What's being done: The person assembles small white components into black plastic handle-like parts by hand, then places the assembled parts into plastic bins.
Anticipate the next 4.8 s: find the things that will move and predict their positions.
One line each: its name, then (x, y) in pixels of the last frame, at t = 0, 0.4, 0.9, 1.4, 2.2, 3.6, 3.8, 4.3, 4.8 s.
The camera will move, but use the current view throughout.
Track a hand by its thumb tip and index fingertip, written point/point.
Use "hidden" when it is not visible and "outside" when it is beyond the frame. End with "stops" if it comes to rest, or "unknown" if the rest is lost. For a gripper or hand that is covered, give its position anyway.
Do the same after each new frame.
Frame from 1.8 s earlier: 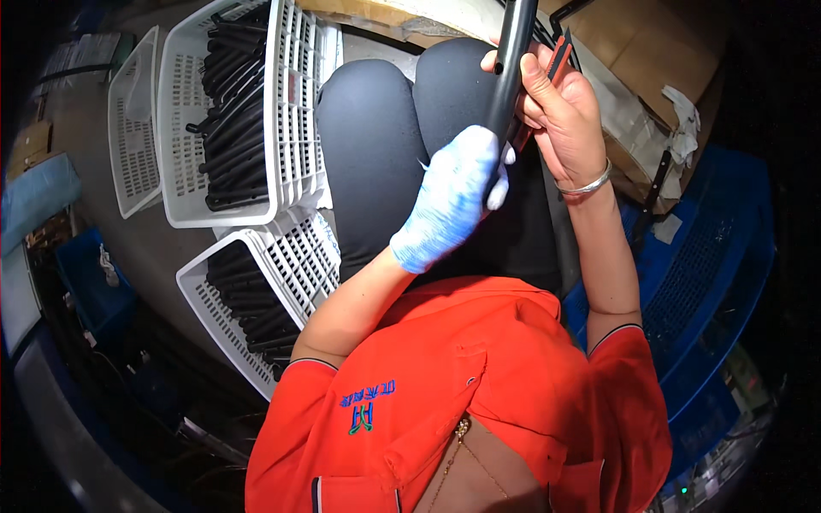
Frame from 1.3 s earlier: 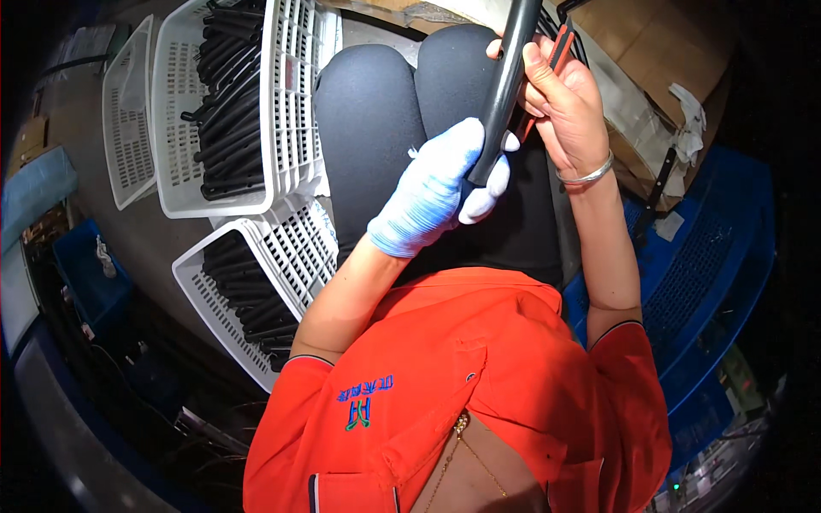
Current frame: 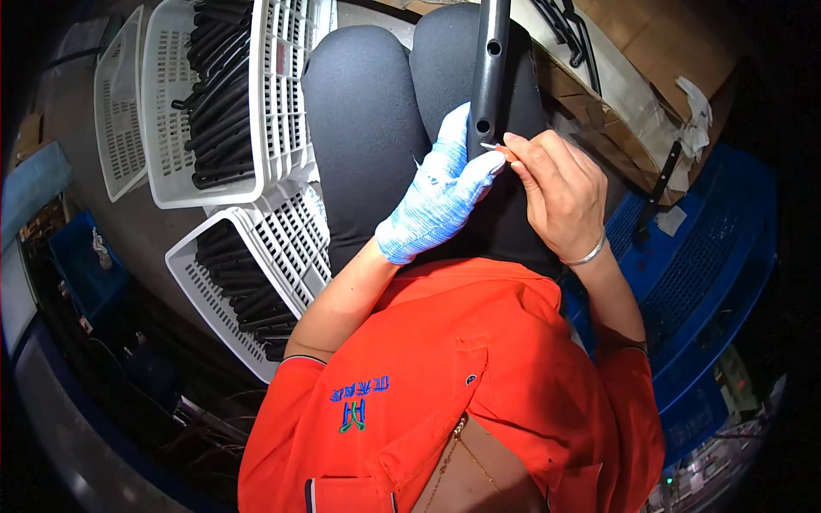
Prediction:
black plastic handle with bent end: (493, 45) (501, 48) (500, 49) (502, 48) (504, 61) (482, 65) (481, 65) (469, 46) (494, 105)
red craft knife: (513, 156) (511, 154) (509, 153) (509, 150) (531, 130) (508, 151) (507, 152) (531, 139) (563, 39)
left hand: (491, 165)/(482, 113) (493, 152)/(483, 127) (490, 149)/(475, 128) (492, 147)/(480, 134) (446, 130)/(483, 182) (489, 139)/(485, 143) (489, 143)/(485, 148) (466, 118)/(478, 146) (474, 179)/(479, 189)
right hand: (517, 161)/(511, 138) (510, 164)/(507, 139) (508, 161)/(505, 140) (507, 152)/(507, 137) (493, 117)/(483, 89) (523, 165)/(505, 141) (522, 169)/(503, 143) (525, 149)/(526, 121) (528, 34)/(533, 5)

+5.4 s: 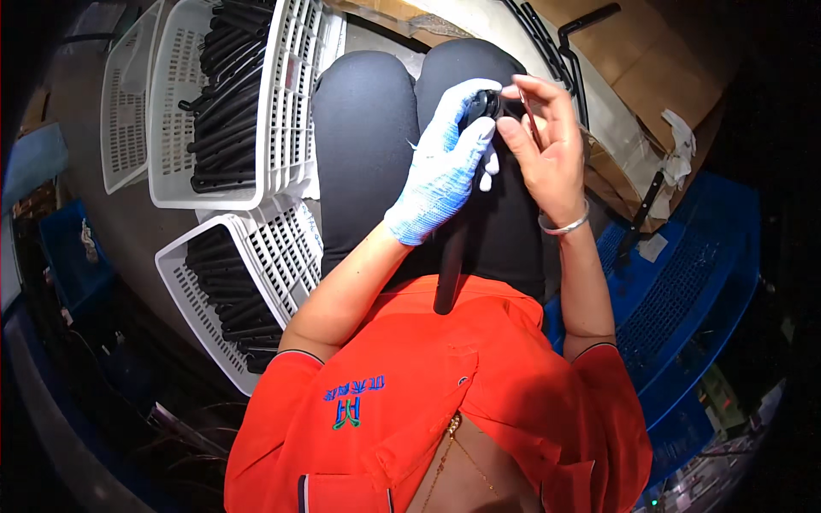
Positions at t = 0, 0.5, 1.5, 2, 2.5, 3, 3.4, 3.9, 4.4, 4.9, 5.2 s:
black plastic handle with bent end: (460, 215) (458, 211) (455, 207) (455, 207) (449, 208) (446, 207) (444, 208) (457, 205) (428, 59) (446, 55) (444, 55)
red craft knife: (531, 123) (516, 119) (513, 114) (510, 115) (506, 110) (502, 105) (501, 103) (503, 91) (574, 80) (511, 104) (501, 104)
left hand: (488, 123)/(484, 82) (493, 118)/(492, 90) (499, 105)/(488, 103) (493, 107)/(486, 102) (491, 105)/(485, 101) (488, 98)/(483, 101) (487, 94)/(478, 99) (491, 92)/(483, 97) (322, 37)/(349, 38) (492, 108)/(476, 72) (483, 107)/(482, 73)
right hand: (505, 121)/(515, 81) (517, 127)/(517, 106) (525, 122)/(512, 101) (519, 124)/(510, 105) (526, 118)/(508, 101) (515, 113)/(503, 96) (516, 112)/(501, 95) (517, 103)/(509, 86) (585, 91)/(578, 75) (531, 116)/(524, 93) (524, 120)/(511, 95)

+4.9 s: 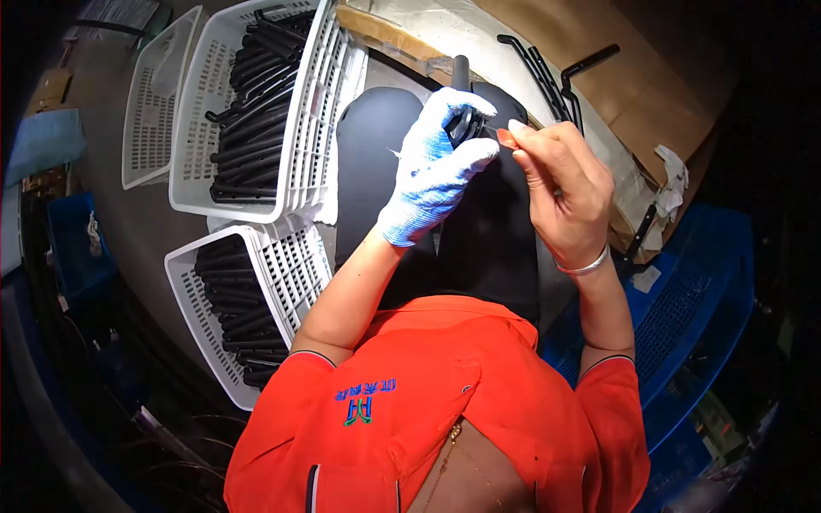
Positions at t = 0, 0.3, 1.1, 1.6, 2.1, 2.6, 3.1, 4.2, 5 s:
black plastic handle with bent end: (460, 97) (458, 97) (464, 93) (465, 94) (462, 92) (465, 102) (441, 87) (281, 40) (289, 21)
red craft knife: (511, 140) (503, 140) (515, 141) (518, 151) (516, 149) (540, 130) (536, 168) (567, 104) (559, 90)
left hand: (496, 143)/(484, 113) (488, 142)/(489, 114) (498, 148)/(498, 118) (501, 151)/(497, 124) (503, 147)/(490, 119) (517, 160)/(502, 114) (499, 137)/(498, 107) (275, 69)/(256, 62) (279, 75)/(264, 57)
right hand: (527, 149)/(521, 131) (521, 154)/(511, 132) (533, 155)/(522, 132) (538, 163)/(524, 143) (530, 163)/(521, 143) (541, 144)/(542, 126) (542, 121)/(537, 128) (559, 102)/(561, 95) (541, 83)/(540, 87)

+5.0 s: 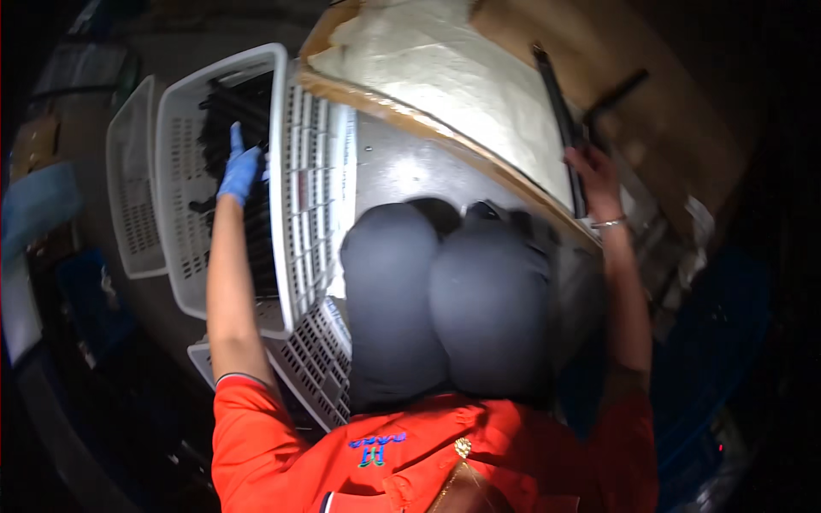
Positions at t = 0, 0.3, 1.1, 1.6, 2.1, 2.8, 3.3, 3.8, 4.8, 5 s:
black plastic handle with bent end: (566, 131) (574, 166) (518, 265) (509, 268) (511, 264) (541, 279) (520, 292) (519, 288) (522, 274) (526, 268)
red craft knife: (589, 160) (608, 192) (537, 313) (511, 352) (512, 349) (544, 346) (550, 343) (541, 340) (514, 376) (515, 377)
left hand: (258, 150)/(238, 127) (243, 147)/(242, 133) (505, 362)/(504, 336) (504, 355)/(501, 327) (505, 343)/(498, 332) (512, 371)/(509, 347) (496, 381)/(511, 356) (509, 386)/(508, 354) (497, 374)/(505, 353) (496, 370)/(503, 347)
right hand: (568, 152)/(567, 154) (592, 198)/(568, 185) (538, 328)/(549, 294) (529, 360)/(513, 355) (528, 361)/(514, 354) (516, 343)/(519, 302) (528, 334)/(520, 313) (508, 344)/(513, 307) (521, 379)/(520, 380) (520, 379)/(521, 380)

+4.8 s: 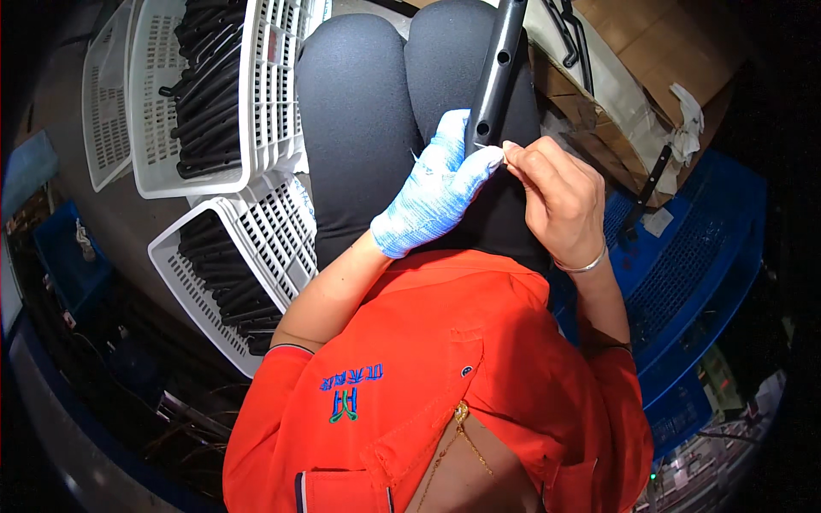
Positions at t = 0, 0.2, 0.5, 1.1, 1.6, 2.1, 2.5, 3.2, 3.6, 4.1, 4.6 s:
black plastic handle with bent end: (500, 54) (504, 54) (502, 52) (516, 76) (477, 174) (458, 171) (458, 170) (456, 169) (454, 163) (409, 1) (450, 8)
red craft knife: (511, 156) (513, 157) (512, 147) (601, 15) (546, 57) (539, 40) (526, 72) (529, 73) (530, 58) (610, 49) (531, 83)
left hand: (488, 179)/(495, 149) (486, 178)/(491, 147) (486, 160)/(493, 139) (476, 184)/(475, 170) (512, 110)/(501, 60) (501, 80)/(502, 43) (508, 73)/(508, 36) (510, 68)/(505, 59) (495, 51)/(492, 46) (314, 16)/(328, 3) (505, 87)/(494, 40)
right hand: (520, 165)/(519, 155) (519, 165)/(521, 157) (519, 157)/(520, 150) (576, 5)/outside (500, 59)/(493, 29) (551, 49)/(541, 26) (542, 83)/(536, 59) (546, 87)/(538, 65) (547, 73)/(541, 50) (618, 62)/(612, 41) (541, 94)/(543, 67)

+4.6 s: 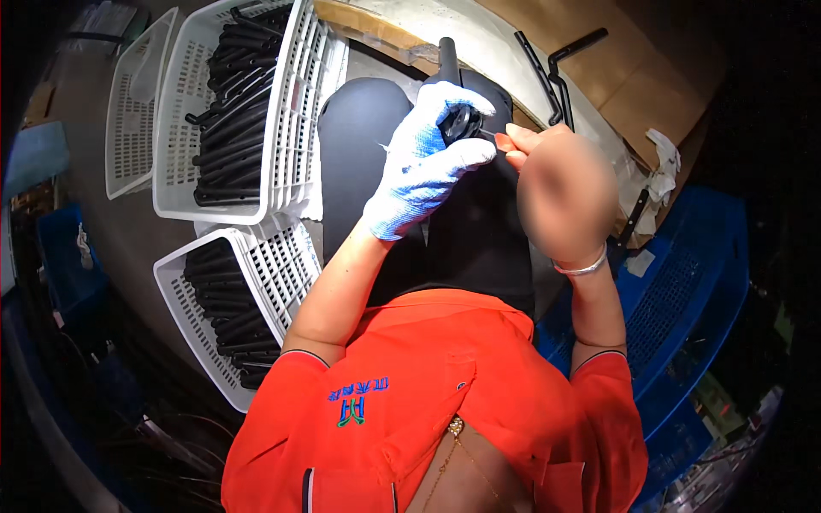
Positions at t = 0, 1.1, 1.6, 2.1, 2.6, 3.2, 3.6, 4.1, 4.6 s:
black plastic handle with bent end: (450, 85) (451, 81) (446, 85) (448, 91) (443, 82) (192, 178) (207, 350) (258, 371) hidden
red craft knife: (505, 142) (495, 136) (546, 127) (546, 133) (545, 136) (567, 124) (573, 112) (562, 106) (536, 108)
left hand: (488, 146)/(481, 110) (480, 142)/(474, 116) (504, 155)/(492, 108) (507, 160)/(499, 105) (505, 158)/(501, 104) (180, 191)/(167, 181) (146, 371)/(149, 363) (197, 374)/(201, 369) (269, 397)/(263, 393)
right hand: (514, 150)/(514, 130) (500, 147)/(503, 130) (531, 138)/(528, 123) (516, 135)/(511, 132) (512, 136)/(508, 130) (553, 92)/(542, 95) (559, 74)/(555, 73) (548, 71)/(539, 72) (536, 92)/(529, 90)

